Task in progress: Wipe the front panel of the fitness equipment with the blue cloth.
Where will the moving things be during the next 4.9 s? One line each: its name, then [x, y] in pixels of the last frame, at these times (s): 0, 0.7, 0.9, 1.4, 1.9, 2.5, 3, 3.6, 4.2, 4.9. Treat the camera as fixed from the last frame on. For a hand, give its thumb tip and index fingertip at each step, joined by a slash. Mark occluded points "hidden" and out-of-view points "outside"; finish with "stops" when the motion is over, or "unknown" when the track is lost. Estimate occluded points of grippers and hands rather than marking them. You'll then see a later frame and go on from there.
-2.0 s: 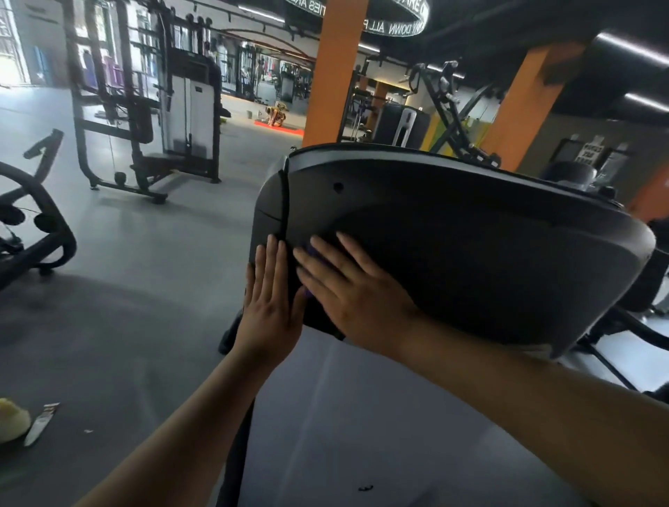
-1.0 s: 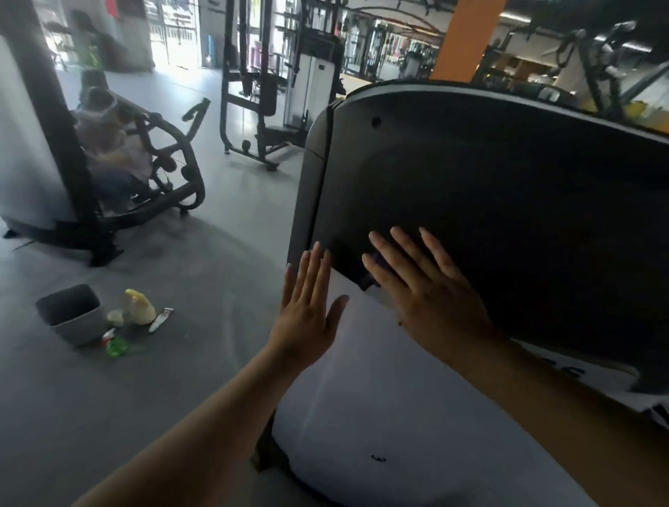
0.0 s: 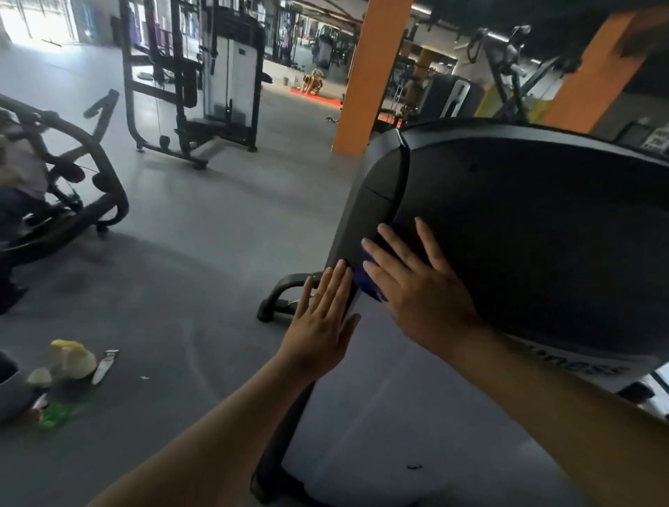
blue cloth: [366, 282] [346, 279] [342, 265] [333, 293] [350, 287] [319, 346] [326, 312] [307, 358] [310, 358] [309, 365]
left hand: [354, 313]/[343, 271] [353, 339]/[333, 305] [348, 344]/[329, 312] [350, 343]/[330, 314] [349, 366]/[332, 343] [340, 381]/[323, 358] [334, 389]/[315, 367] [329, 395]/[310, 374] [328, 397]/[307, 374] [326, 410]/[303, 389]
right hand: [383, 278]/[370, 246] [362, 276]/[349, 249] [349, 279]/[348, 236] [335, 308]/[330, 276] [344, 297]/[343, 272] [317, 362]/[315, 324] [327, 329]/[331, 306] [308, 375]/[308, 349] [311, 374]/[306, 356] [311, 381]/[313, 356]

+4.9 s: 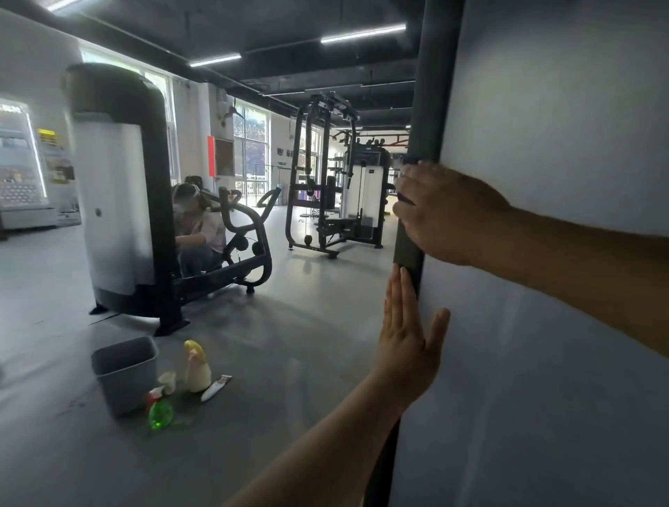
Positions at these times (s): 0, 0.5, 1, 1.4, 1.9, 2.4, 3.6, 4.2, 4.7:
blue cloth: [405, 197] [392, 272] [397, 251] [390, 256] [389, 305] [381, 402] [474, 291] [517, 264] [657, 138]
left hand: [444, 312]/[401, 270] [436, 342]/[397, 299] [435, 367]/[390, 323] [428, 389]/[389, 342] [415, 433]/[381, 385] [402, 477]/[376, 429] [444, 311]/[438, 266] [477, 284]/[455, 231] [544, 208]/[535, 146]
right hand: [409, 216]/[412, 199] [393, 302]/[389, 288] [399, 264]/[390, 243] [400, 274]/[390, 254] [395, 329]/[387, 309] [402, 447]/[396, 423] [499, 339]/[457, 291] [534, 311]/[497, 274] [649, 174]/[635, 130]

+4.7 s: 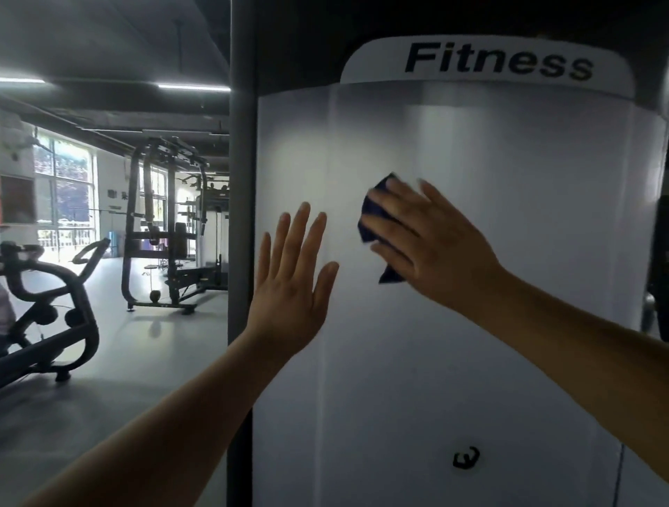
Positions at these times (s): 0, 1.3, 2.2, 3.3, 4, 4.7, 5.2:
blue cloth: [378, 217] [351, 165] [388, 142] [465, 152] [491, 153] [523, 151] [540, 160]
left hand: [329, 264]/[317, 218] [345, 231]/[324, 186] [348, 233]/[325, 186] [390, 197]/[375, 145] [447, 193]/[441, 137] [448, 194]/[441, 137] [494, 201]/[493, 141]
right hand: [378, 240]/[369, 211] [346, 186]/[338, 157] [380, 159]/[377, 130] [463, 168]/[462, 135] [489, 171]/[488, 140] [519, 161]/[521, 132] [539, 180]/[541, 147]

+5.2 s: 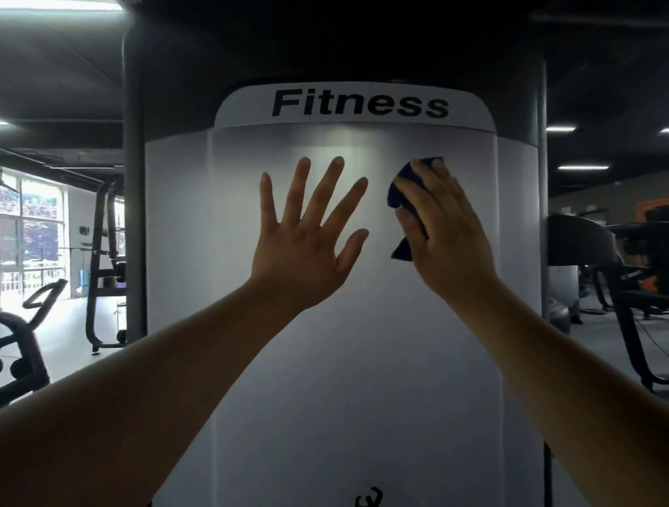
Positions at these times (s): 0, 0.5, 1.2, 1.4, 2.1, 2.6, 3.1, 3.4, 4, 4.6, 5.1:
blue cloth: [408, 190] [472, 195] [517, 219] [472, 222] [450, 263] [470, 265] [384, 288] [390, 305] [410, 302] [502, 300] [498, 324]
left hand: [363, 232]/[356, 176] [363, 233]/[356, 176] [363, 233]/[355, 175] [363, 232]/[355, 176] [357, 234]/[349, 192] [342, 282]/[336, 234] [341, 293]/[339, 244] [343, 296]/[340, 246] [344, 296]/[341, 246] [363, 299]/[366, 254] [370, 309]/[371, 259]
right hand: [408, 209]/[408, 178] [472, 188]/[478, 169] [517, 210]/[520, 198] [466, 230]/[472, 204] [445, 276]/[449, 246] [460, 272]/[469, 248] [379, 315]/[379, 280] [383, 332]/[379, 299] [402, 323]/[400, 292] [501, 295]/[507, 278] [498, 325]/[506, 301]

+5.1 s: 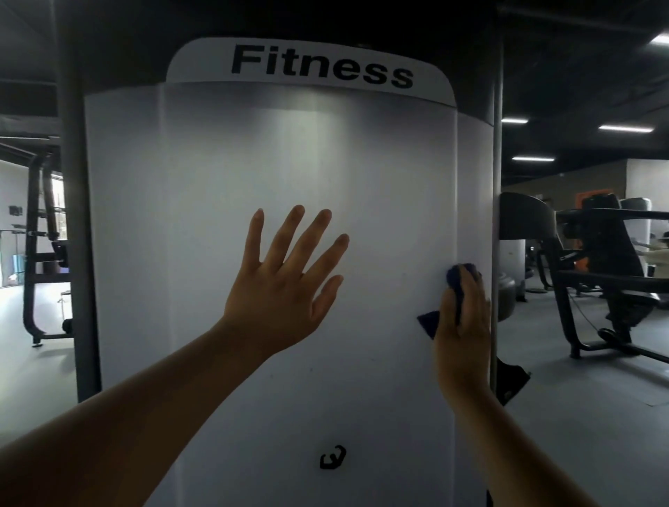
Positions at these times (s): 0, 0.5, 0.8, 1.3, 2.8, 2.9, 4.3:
blue cloth: [454, 291] [414, 311] [348, 295] [328, 236] [174, 273] [188, 226] [268, 328]
left hand: [335, 276]/[336, 227] [320, 321]/[312, 264] [291, 318]/[274, 264] [228, 293]/[215, 243] [177, 327]/[150, 275] [174, 330]/[147, 277] [220, 360]/[200, 307]
right hand: [453, 291]/[461, 269] [403, 328]/[406, 296] [339, 319]/[337, 286] [321, 254]/[324, 224] [183, 298]/[158, 269] [187, 254]/[175, 219] [259, 355]/[258, 317]

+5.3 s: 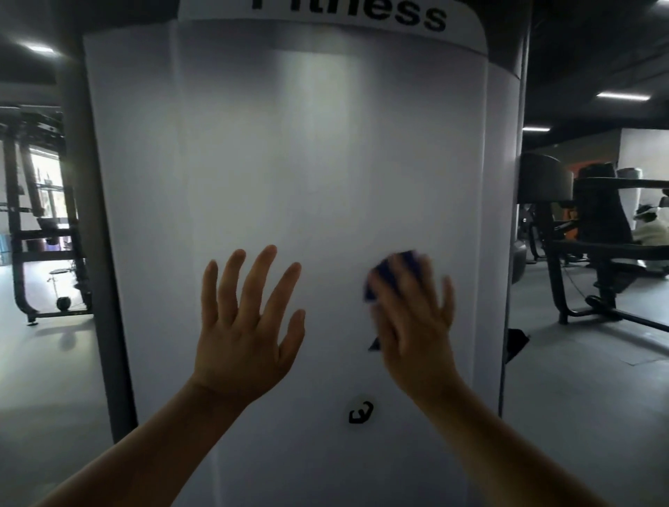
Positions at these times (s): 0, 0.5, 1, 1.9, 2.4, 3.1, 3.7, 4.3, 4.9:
blue cloth: [390, 282] [443, 282] [451, 296] [496, 325] [460, 344] [400, 382] [370, 406] [413, 414] [481, 418]
left hand: [296, 307]/[282, 261] [347, 311]/[343, 261] [346, 312]/[342, 261] [401, 347]/[406, 302] [401, 348]/[407, 302] [346, 396]/[345, 350] [336, 402]/[334, 356] [335, 401]/[334, 356] [406, 442]/[418, 401]
right hand: [379, 303]/[378, 270] [439, 296]/[442, 266] [437, 310]/[442, 277] [501, 325]/[512, 305] [456, 354]/[464, 322] [394, 403]/[397, 366] [363, 431]/[363, 391] [398, 427]/[413, 391] [479, 414]/[485, 389]

